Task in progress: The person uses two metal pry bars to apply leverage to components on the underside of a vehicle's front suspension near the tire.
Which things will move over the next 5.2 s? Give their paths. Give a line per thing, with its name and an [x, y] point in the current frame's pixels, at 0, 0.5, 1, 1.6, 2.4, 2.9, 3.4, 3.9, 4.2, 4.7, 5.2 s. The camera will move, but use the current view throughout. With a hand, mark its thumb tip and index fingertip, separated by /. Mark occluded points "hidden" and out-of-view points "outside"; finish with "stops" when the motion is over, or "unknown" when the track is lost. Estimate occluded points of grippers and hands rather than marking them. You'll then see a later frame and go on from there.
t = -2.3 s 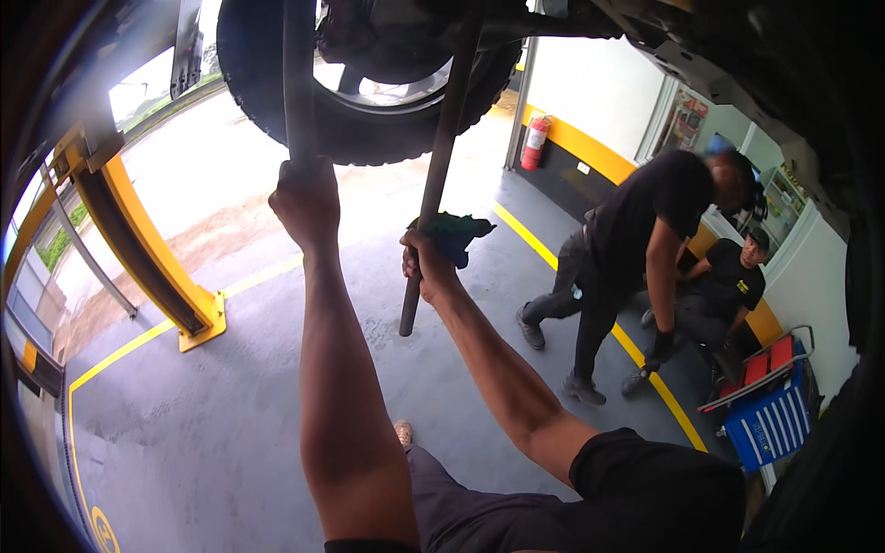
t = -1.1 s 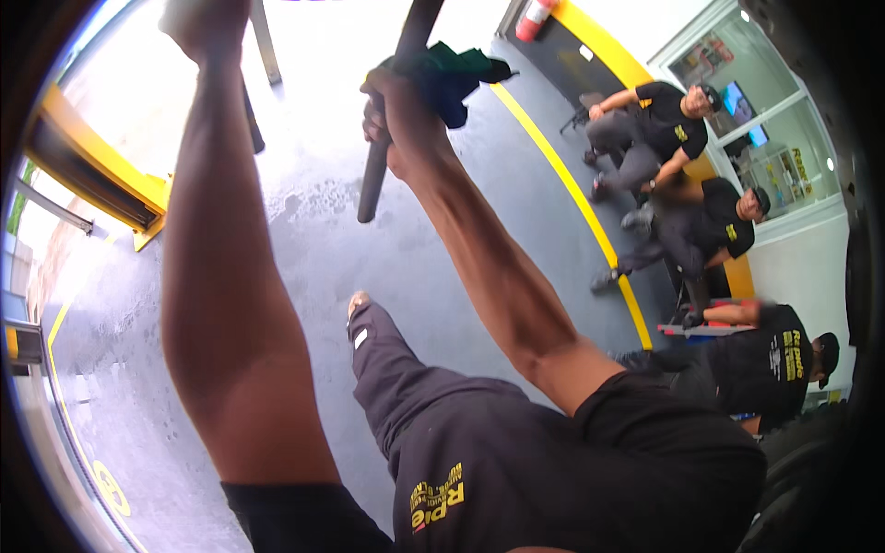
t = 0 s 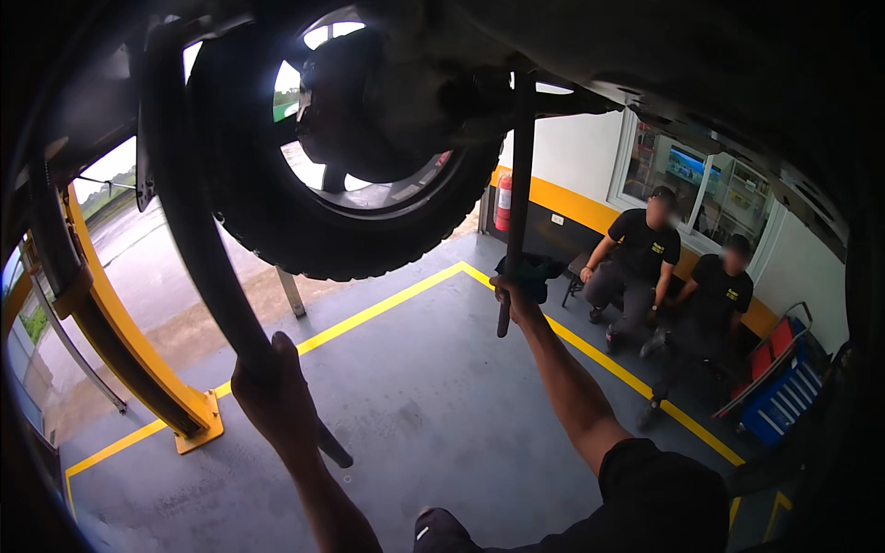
long gray pipe-handled socket bar: [219, 283] [323, 504] [393, 491] [386, 483] [407, 436] [439, 463] [429, 437] [438, 459] [472, 485] [578, 530] outside
dark metal socket breaker bar: [520, 200] [541, 231] [460, 419] [410, 474] [424, 432] [459, 456] [444, 426] [454, 454] [485, 470] [584, 514] [601, 508]
green and blue rag: [532, 272] [545, 311] [530, 449] [500, 485] [453, 517] [470, 549] [444, 505] [465, 526] [444, 523] outside outside
left hand: [281, 338]/[283, 358] [383, 490]/[386, 501] [447, 480]/[441, 463] [455, 472]/[449, 452] [460, 471]/[464, 454] [475, 495]/[482, 479] [460, 481]/[465, 468] [466, 502]/[471, 491] [479, 522]/[484, 511] outside/[563, 538] [561, 542]/[569, 533]
right hand: [490, 280]/[501, 275] [503, 318]/[516, 329] [489, 465]/[507, 465] [465, 492]/[476, 484] [453, 502]/[461, 506] [490, 545]/[480, 539] [464, 507]/[462, 496] [453, 520]/[475, 526] [426, 516]/[465, 522] outside outside

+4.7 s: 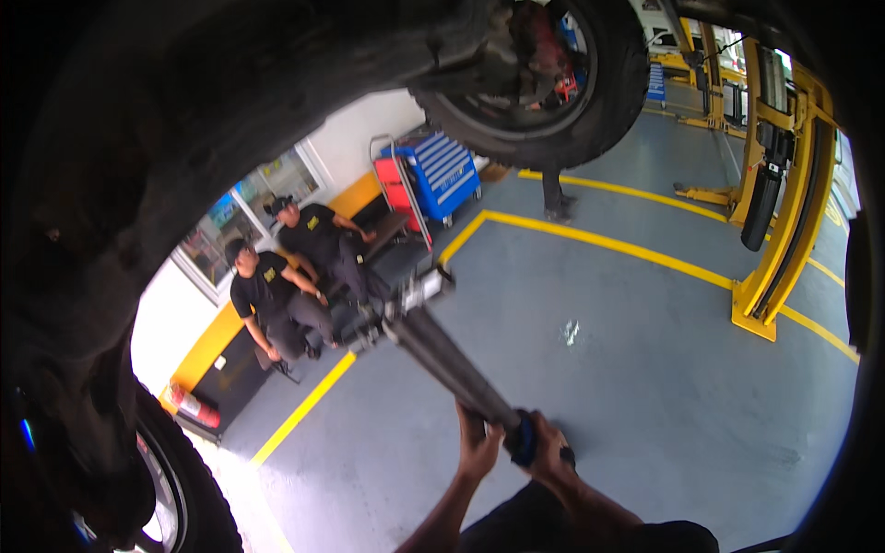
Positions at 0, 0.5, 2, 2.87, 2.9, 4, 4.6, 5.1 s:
long gray pipe-handled socket bar: [473, 380] [537, 315] [595, 310] [618, 277] [616, 268] [597, 77] [599, 88] [596, 139]
dark metal socket breaker bar: [449, 380] [444, 367] [440, 379] [452, 374] [452, 369] [447, 261] stops
green and blue rag: [521, 440] [573, 409] [618, 391] [628, 360] [623, 350] [625, 129] [622, 140] [607, 206]
left hand: [494, 419]/[476, 392] [472, 395]/[468, 389] [428, 390]/[458, 387] [439, 385]/[465, 385] [440, 381]/[466, 382] [437, 264]/[460, 271] [444, 256]/[469, 263] [440, 260]/[467, 269]
right hand: [508, 436]/[515, 412] [557, 396]/[572, 380] [630, 360]/[610, 388] [610, 343]/[607, 345] [602, 334]/[605, 334] [603, 123]/[606, 108] [603, 138]/[613, 130] [587, 202]/[596, 203]

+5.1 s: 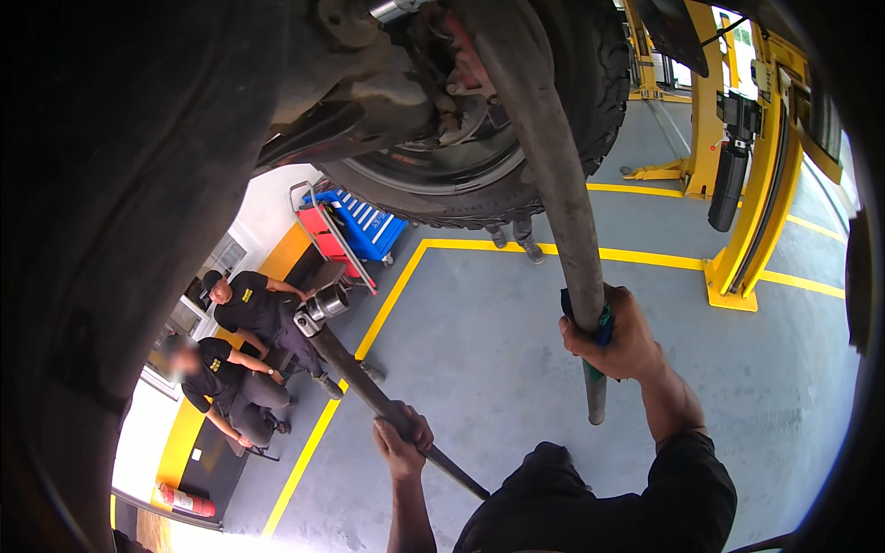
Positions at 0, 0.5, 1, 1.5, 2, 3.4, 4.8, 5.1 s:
long gray pipe-handled socket bar: [570, 214] [567, 97] [553, 108] [595, 104] [615, 100] [620, 156] [602, 158] [601, 166]
dark metal socket breaker bar: [384, 408] [373, 427] [375, 405] [359, 295] [366, 270] [445, 300] [421, 232] [424, 237]
green and blue rag: [595, 329] [606, 156] [587, 182] [601, 184] [607, 179] [625, 198] [602, 220] [601, 233]
left hand: [371, 420]/[408, 411] [360, 440]/[395, 433] [352, 412]/[390, 403] [319, 284]/[371, 289] [324, 239]/[380, 250] [411, 214]/[409, 208] [404, 187]/[409, 180] [403, 190]/[409, 183]
right hand: [564, 327]/[577, 325] [577, 162]/[587, 148] [558, 173]/[563, 155] [575, 160]/[599, 139] [586, 148]/[594, 149] [634, 165]/[617, 155] [611, 203]/[602, 200] [609, 218]/[604, 214]

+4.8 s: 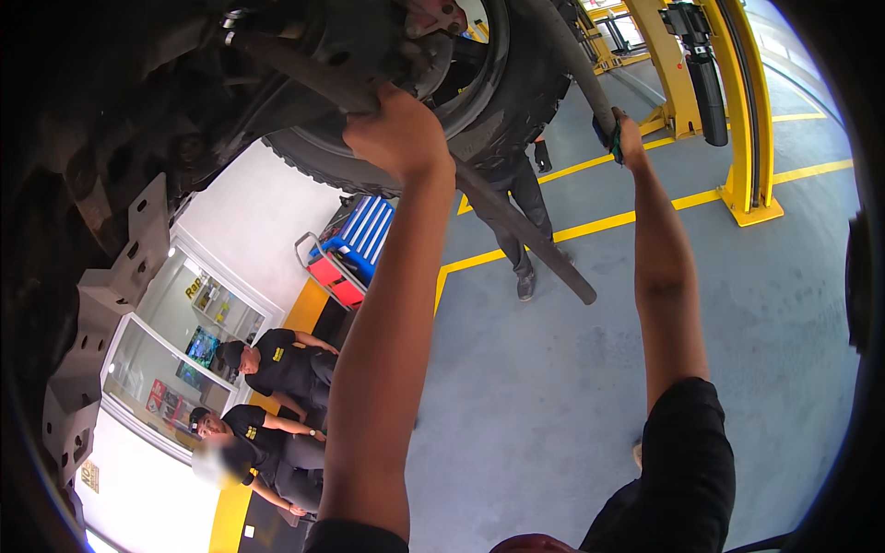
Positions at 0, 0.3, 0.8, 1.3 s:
long gray pipe-handled socket bar: [584, 76] [586, 82] [597, 85] [618, 116]
green and blue rag: [610, 137] [614, 150] [633, 184] [650, 238]
right hand: [611, 114]/[602, 118] [615, 128]/[610, 131] [644, 154]/[632, 158] [650, 208]/[645, 213]

